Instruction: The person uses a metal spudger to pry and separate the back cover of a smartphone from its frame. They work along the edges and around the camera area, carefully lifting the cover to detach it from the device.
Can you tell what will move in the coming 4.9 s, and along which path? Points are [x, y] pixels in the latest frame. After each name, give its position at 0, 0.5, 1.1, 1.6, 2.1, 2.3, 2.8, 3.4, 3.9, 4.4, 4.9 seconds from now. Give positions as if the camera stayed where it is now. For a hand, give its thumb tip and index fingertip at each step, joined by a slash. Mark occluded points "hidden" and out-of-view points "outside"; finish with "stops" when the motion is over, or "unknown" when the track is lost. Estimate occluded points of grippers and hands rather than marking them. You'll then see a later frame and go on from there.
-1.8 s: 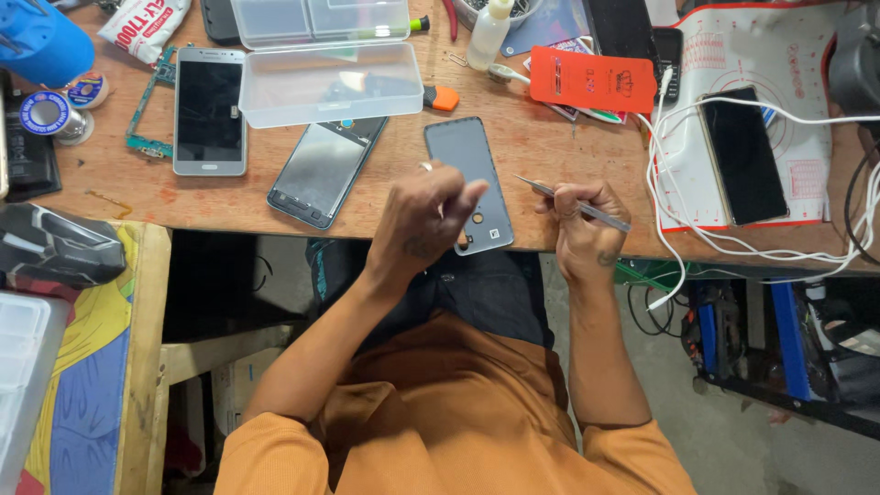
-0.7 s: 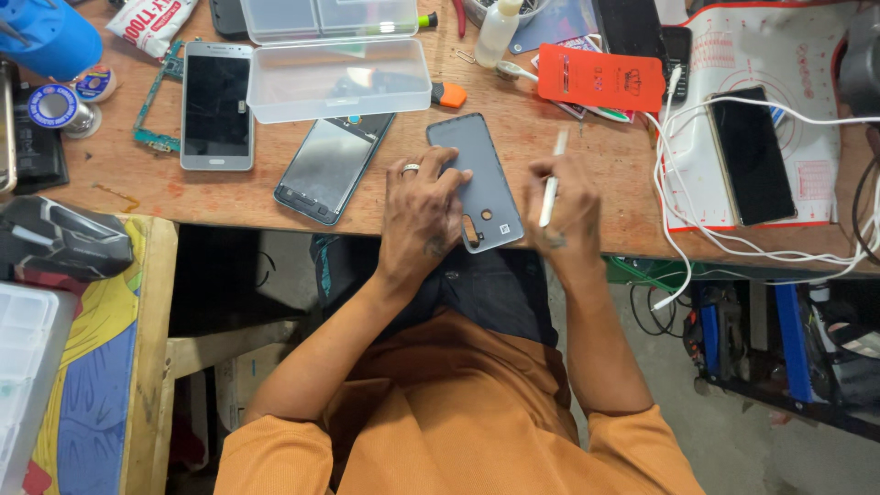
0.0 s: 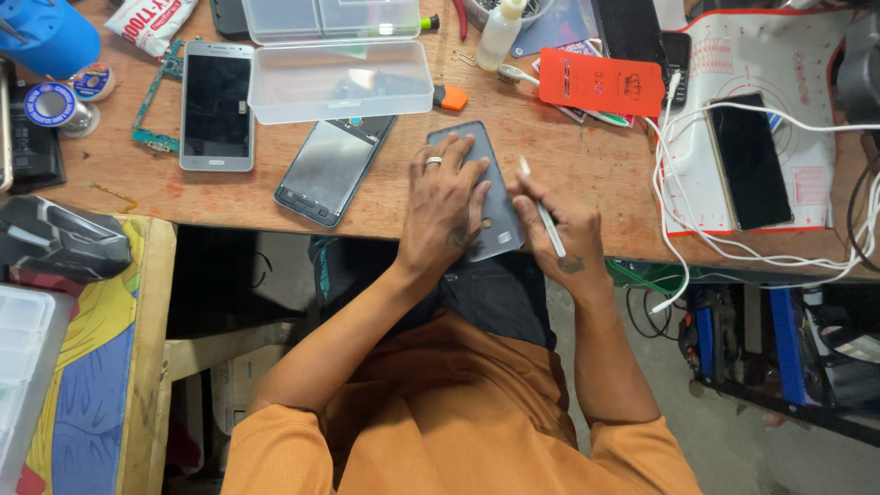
metal spudger: [543, 209] [530, 218] [528, 225] [520, 230] [518, 226] [519, 222] [527, 229] [520, 225] [519, 215] [522, 229] [526, 227]
right hand: [521, 201]/[522, 175] [530, 211]/[526, 207] [516, 212]/[525, 211] [511, 218]/[520, 218] [509, 213]/[517, 213] [510, 211]/[516, 208] [516, 213]/[526, 217] [511, 212]/[519, 214] [508, 204]/[517, 200] [514, 214]/[522, 218] [516, 211]/[527, 216]

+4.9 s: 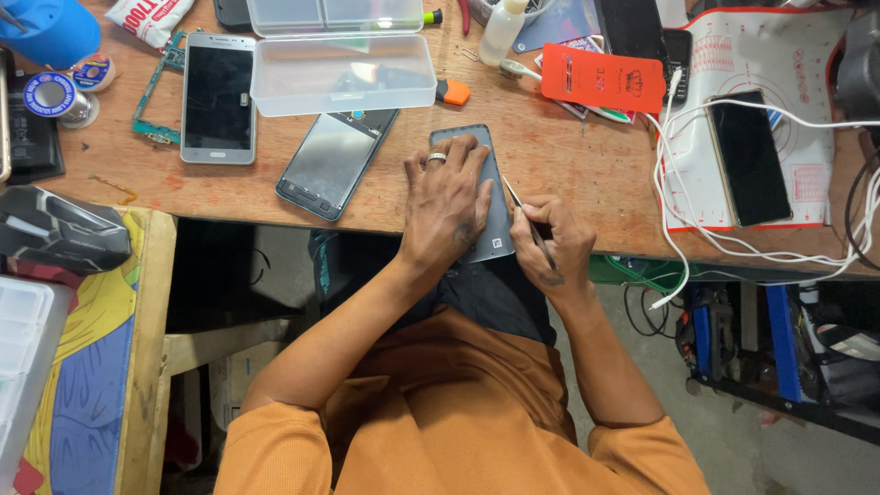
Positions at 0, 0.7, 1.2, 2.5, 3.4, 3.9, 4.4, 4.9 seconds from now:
metal spudger: [529, 223] [531, 219] [528, 224] [522, 221] [580, 227] [541, 204] [533, 207] [528, 204]
left hand: [488, 186]/[483, 146] [488, 187]/[483, 146] [489, 187]/[484, 146] [489, 188]/[482, 148] [514, 221]/[496, 223] [465, 221]/[477, 196] [493, 183]/[488, 140] [492, 181]/[489, 143]
right hand: [519, 207]/[531, 212] [522, 204]/[530, 206] [518, 210]/[530, 213] [514, 207]/[523, 211] [575, 229]/[578, 224] [522, 186]/[530, 181] [512, 188]/[526, 186] [512, 187]/[521, 182]

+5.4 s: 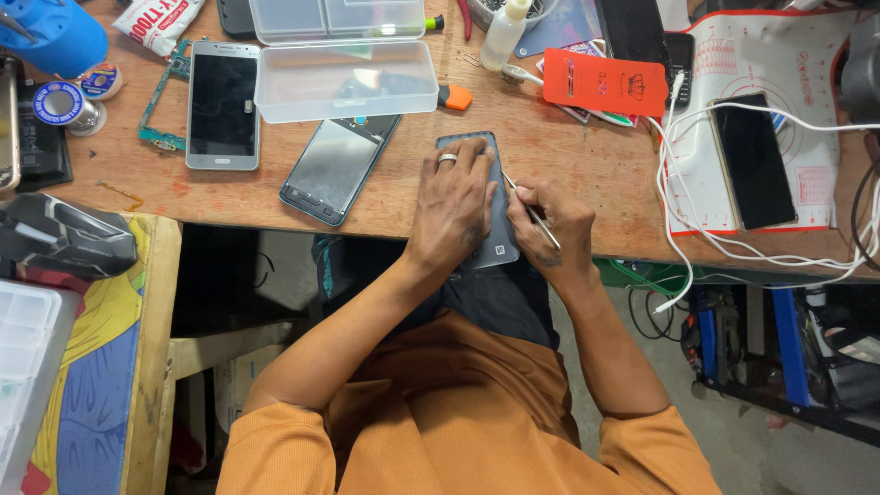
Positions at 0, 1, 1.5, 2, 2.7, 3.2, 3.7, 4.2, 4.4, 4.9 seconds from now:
metal spudger: [532, 212] [530, 206] [531, 206] [531, 206] [569, 192] [531, 196] [520, 180] [509, 170] [524, 186] [539, 169]
left hand: [491, 186]/[487, 147] [491, 187]/[487, 150] [490, 186]/[486, 148] [491, 186]/[487, 151] [486, 168]/[499, 165] [489, 167]/[483, 155] [481, 190]/[483, 152] [482, 194]/[483, 165] [481, 192]/[483, 164] [473, 184]/[480, 165]
right hand: [513, 192]/[524, 192] [513, 187]/[524, 190] [514, 187]/[526, 193] [513, 186]/[527, 192] [545, 173]/[554, 173] [498, 189]/[515, 180] [498, 164]/[516, 159] [496, 144]/[513, 142] [507, 172]/[520, 167] [521, 160]/[519, 145]

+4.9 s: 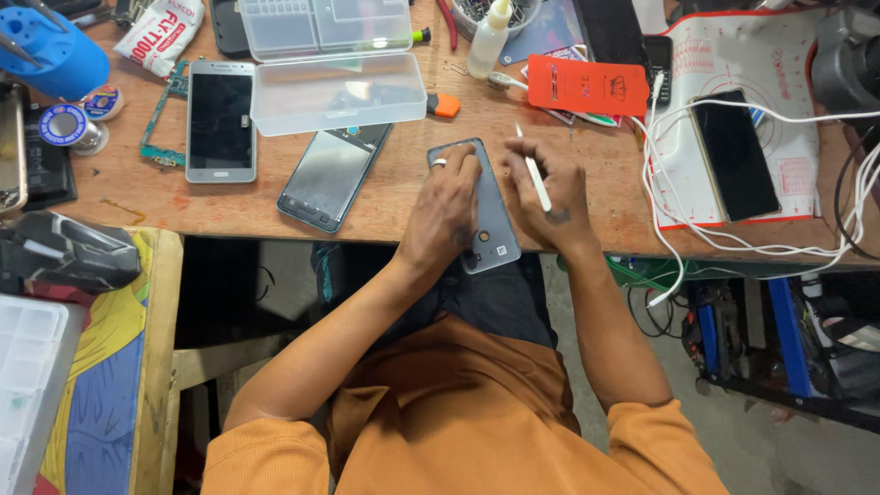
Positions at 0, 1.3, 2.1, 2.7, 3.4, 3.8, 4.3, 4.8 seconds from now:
metal spudger: [532, 168] [521, 203] [516, 204] [523, 200] [519, 207] [511, 204] [517, 199] [513, 205]
left hand: [468, 186]/[474, 166] [476, 185]/[478, 170] [475, 186]/[479, 171] [478, 189]/[481, 180] [467, 233]/[489, 182] [472, 214]/[491, 177] [469, 234]/[489, 174] [470, 212]/[489, 177]
right hand: [514, 160]/[511, 145] [506, 186]/[517, 186] [502, 189]/[515, 190] [507, 184]/[522, 184] [504, 192]/[518, 194] stops

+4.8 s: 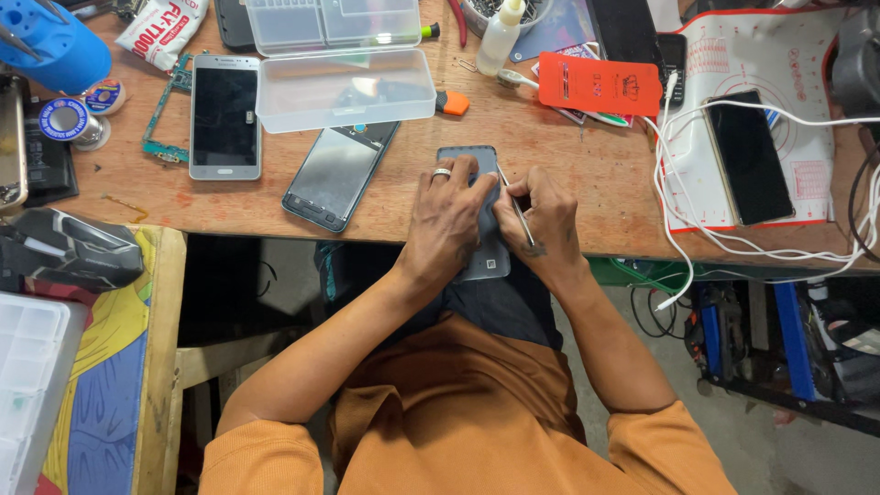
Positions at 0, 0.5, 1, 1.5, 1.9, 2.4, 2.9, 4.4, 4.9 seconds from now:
gray phone back cover: [473, 213] [472, 214] [471, 212] [469, 210] [469, 211] [468, 211] [469, 211] [444, 209] [445, 209]
metal spudger: [516, 206] [516, 199] [521, 195] [532, 175] [532, 172] [527, 192] [511, 193] [515, 216] [520, 212]
left hand: [473, 213]/[492, 178] [468, 236]/[489, 181] [472, 236]/[489, 175] [476, 236]/[488, 172] [469, 207]/[488, 174] [472, 202]/[488, 165] [475, 202]/[489, 168] [488, 218]/[487, 197] [477, 215]/[482, 198]
right hand: [504, 190]/[518, 191] [502, 184]/[519, 184] [503, 177]/[517, 181] [510, 170]/[522, 171] [511, 167]/[522, 166] [506, 179]/[521, 182] [498, 180]/[510, 183] [500, 201]/[516, 199] [504, 195]/[520, 196]

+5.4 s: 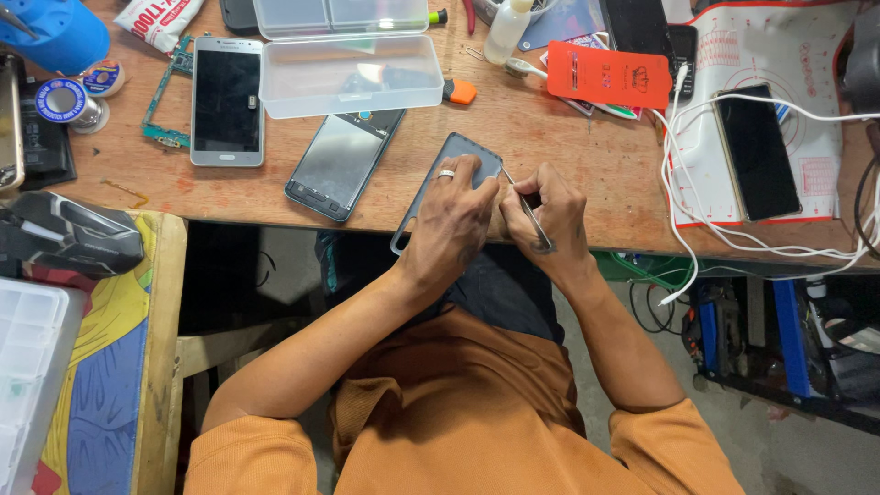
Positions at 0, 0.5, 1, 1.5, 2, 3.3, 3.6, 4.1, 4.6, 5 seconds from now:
gray phone back cover: [447, 201] [446, 200] [445, 202] [445, 202] [445, 200] [505, 214] [542, 222] [546, 228] stops
metal spudger: [525, 206] [526, 210] [525, 210] [532, 210] [545, 195] [559, 186] [577, 169] stops
left hand: [482, 203]/[488, 187] [484, 204]/[489, 186] [487, 203]/[487, 188] [487, 196]/[484, 191] [484, 178]/[483, 176] [490, 128]/[490, 128] [494, 158]/[501, 157] [498, 170]/[497, 163] [521, 186]/[519, 172] [504, 160]/[497, 162]
right hand: [513, 192]/[526, 191] [512, 192]/[526, 193] [511, 191]/[526, 192] [513, 191]/[528, 194] [523, 174]/[537, 182] [514, 178]/[527, 164] [532, 186]/[542, 171] [532, 195]/[541, 176] [536, 194]/[546, 176] [538, 195]/[549, 179]

